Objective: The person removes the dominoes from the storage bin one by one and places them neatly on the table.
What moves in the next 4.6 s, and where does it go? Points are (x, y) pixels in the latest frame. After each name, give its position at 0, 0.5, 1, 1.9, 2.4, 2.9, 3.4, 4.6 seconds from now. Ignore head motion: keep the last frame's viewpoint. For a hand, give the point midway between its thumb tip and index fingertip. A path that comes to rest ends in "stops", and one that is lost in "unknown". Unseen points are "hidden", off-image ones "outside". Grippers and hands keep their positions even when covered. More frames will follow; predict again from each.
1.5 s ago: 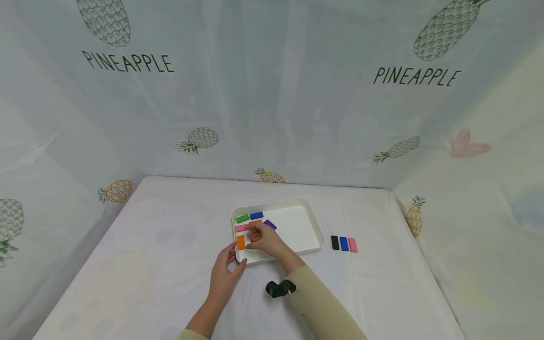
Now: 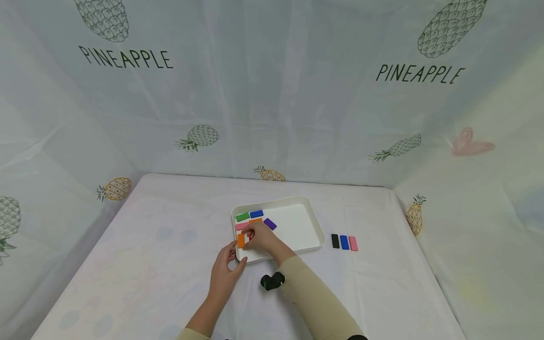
orange domino: (241, 241) (242, 242) (245, 242) (274, 241) (298, 236) (328, 235) (347, 237) (364, 243)
right hand: (241, 245) (243, 246) (246, 246) (274, 244) (300, 238) (330, 238) (352, 240) (369, 246)

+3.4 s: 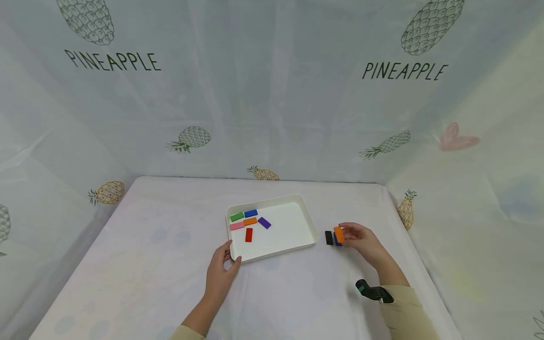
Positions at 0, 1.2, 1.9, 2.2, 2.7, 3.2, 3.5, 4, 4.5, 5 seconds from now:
orange domino: (339, 234) (356, 240) stops
right hand: (345, 237) (362, 242) (362, 244) (362, 243) (362, 243) (365, 243) (363, 236) (311, 225) (272, 226) (250, 234)

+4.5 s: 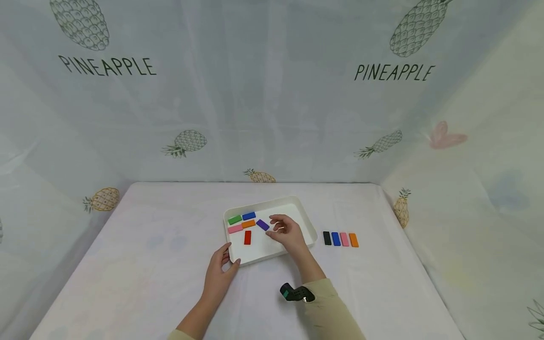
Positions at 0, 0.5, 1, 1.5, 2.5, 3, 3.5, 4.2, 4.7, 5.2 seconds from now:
red domino: (247, 237) (247, 237) (247, 237) (247, 237) (246, 239) (247, 238) (247, 237) (262, 236) (283, 240) (311, 245)
right hand: (269, 227) (248, 236) (248, 240) (247, 241) (247, 244) (248, 243) (247, 242) (262, 240) (284, 244) (314, 249)

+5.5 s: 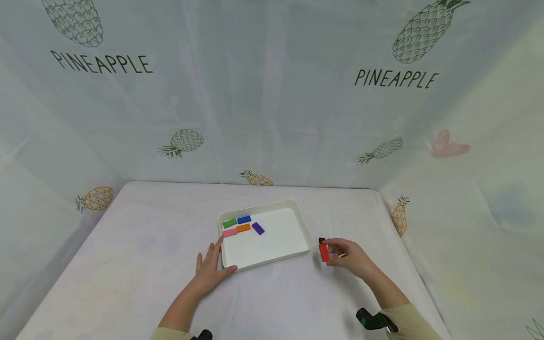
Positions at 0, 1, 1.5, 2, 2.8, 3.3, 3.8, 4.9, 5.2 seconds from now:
red domino: (324, 252) (358, 250) stops
right hand: (327, 257) (361, 253) (363, 252) (365, 252) (365, 252) (364, 252) (365, 252) (348, 244) (331, 241)

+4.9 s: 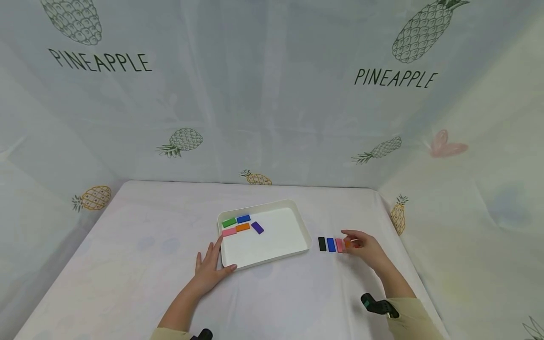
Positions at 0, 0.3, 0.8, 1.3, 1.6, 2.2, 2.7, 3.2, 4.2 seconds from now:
right hand: (347, 243) (331, 240) (304, 236) (280, 235) (270, 233) (260, 232) (257, 232) (256, 231) (258, 237)

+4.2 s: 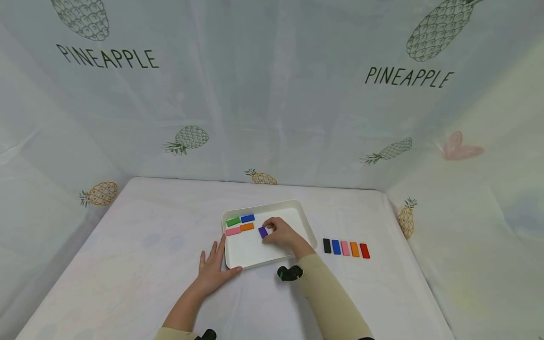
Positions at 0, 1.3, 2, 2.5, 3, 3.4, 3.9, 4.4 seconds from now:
purple domino: (264, 232) (280, 235) (304, 243) (321, 251) (330, 258) (329, 261) stops
right hand: (263, 237) (281, 240) (305, 246) (323, 254) (333, 262) (332, 265) stops

